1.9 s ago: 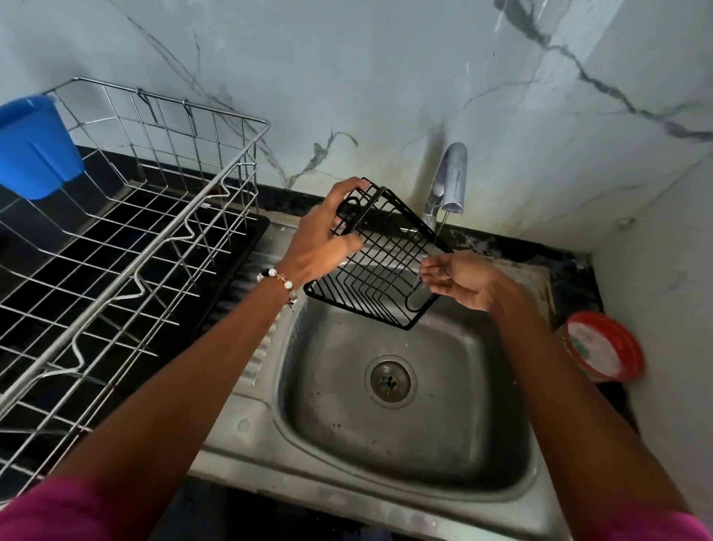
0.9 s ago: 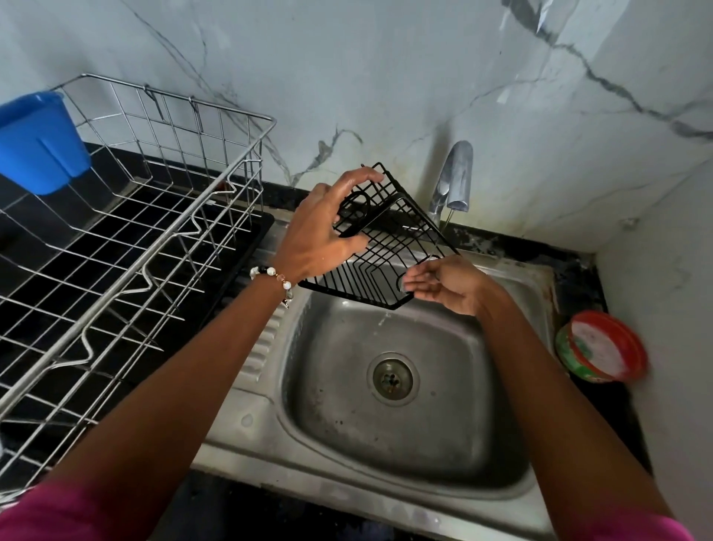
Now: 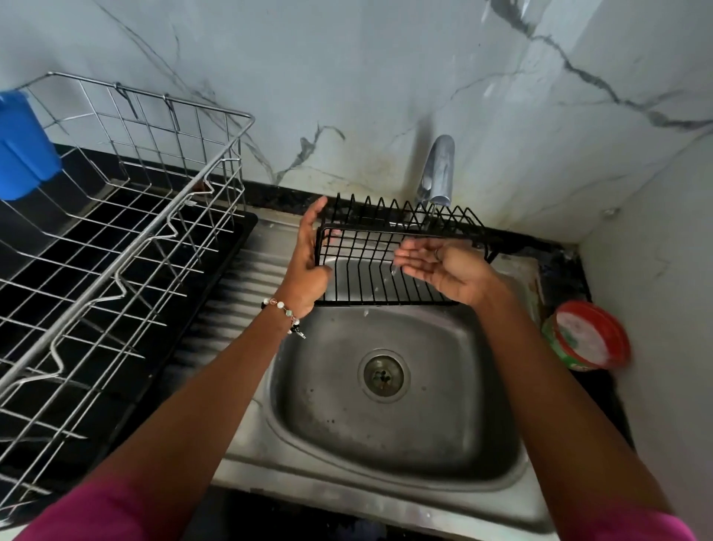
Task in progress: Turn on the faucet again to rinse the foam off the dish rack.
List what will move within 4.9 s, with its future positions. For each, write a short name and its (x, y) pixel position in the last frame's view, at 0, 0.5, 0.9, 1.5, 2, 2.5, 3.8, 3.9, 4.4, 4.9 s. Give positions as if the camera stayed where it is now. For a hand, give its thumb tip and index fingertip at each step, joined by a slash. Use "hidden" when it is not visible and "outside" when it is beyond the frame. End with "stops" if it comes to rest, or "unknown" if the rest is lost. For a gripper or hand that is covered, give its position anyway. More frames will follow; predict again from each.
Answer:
black wire basket rack: (399, 252) (428, 228) (453, 243) (469, 281) (484, 284) (485, 291) (404, 294) (399, 304) (399, 294) (393, 297)
left hand: (330, 280)/(331, 207) (357, 272)/(341, 207) (376, 273)/(378, 220) (373, 241)/(405, 240) (377, 257)/(423, 288) (384, 259)/(414, 287) (337, 233)/(343, 265) (322, 237)/(336, 275) (354, 272)/(365, 290) (373, 289)/(360, 289)
right hand: (421, 259)/(401, 249) (424, 268)/(402, 260) (421, 278)/(404, 278) (407, 259)/(391, 259) (408, 274)/(392, 279) (408, 248)/(393, 254) (402, 330)/(395, 331) (404, 317)/(397, 314) (440, 248)/(416, 259) (434, 251)/(419, 269)

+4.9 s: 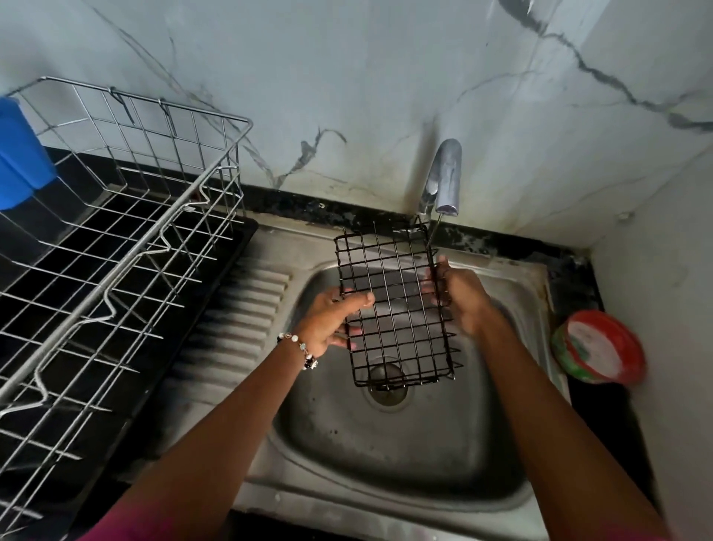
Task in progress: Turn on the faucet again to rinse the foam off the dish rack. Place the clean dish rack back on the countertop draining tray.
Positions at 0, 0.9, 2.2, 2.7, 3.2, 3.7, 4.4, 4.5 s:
black wire basket rack: (396, 307) (371, 355) (392, 347) (413, 335) (433, 331) (423, 346) (420, 351) (418, 376)
left hand: (375, 300)/(362, 299) (365, 339)/(347, 344) (381, 341)/(365, 349) (371, 326)/(370, 330) (357, 299)/(353, 304) (358, 339)/(350, 345) (356, 352)/(350, 360) (358, 357)/(351, 367)
right hand: (438, 259)/(423, 277) (383, 223)/(391, 231) (443, 335)/(476, 346) (460, 344)/(490, 343) (497, 328)/(498, 324) (482, 343)/(486, 335) (474, 347)/(484, 333) (469, 353)/(480, 354)

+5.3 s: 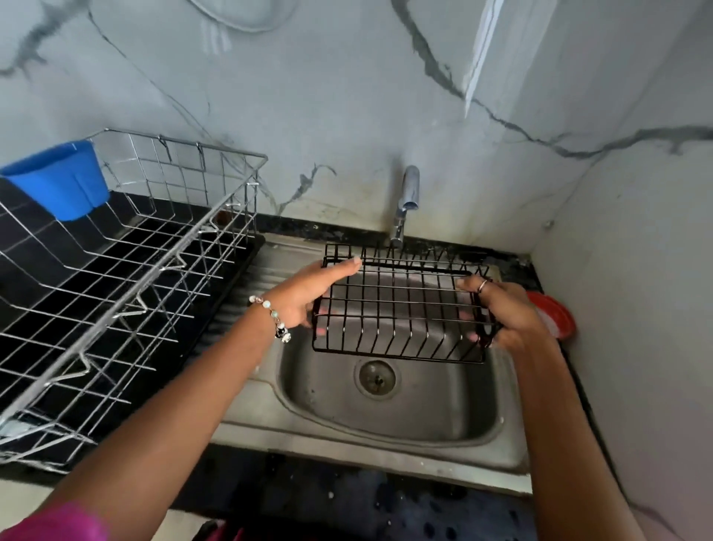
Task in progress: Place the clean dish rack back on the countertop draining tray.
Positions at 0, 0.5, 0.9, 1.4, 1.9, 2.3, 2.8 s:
black wire basket rack: (403, 303) (282, 223) (42, 178) (22, 191) (85, 255) (81, 274) (80, 278)
left hand: (365, 261)/(350, 275) (200, 185)/(222, 176) outside outside (36, 273)/(37, 280) (34, 296)/(22, 295) (25, 302)/(23, 299)
right hand: (453, 281)/(461, 285) (337, 193)/(377, 205) (152, 82)/(187, 129) (26, 158)/(150, 160) (88, 243)/(151, 228) (113, 267)/(145, 259) (113, 260)/(151, 237)

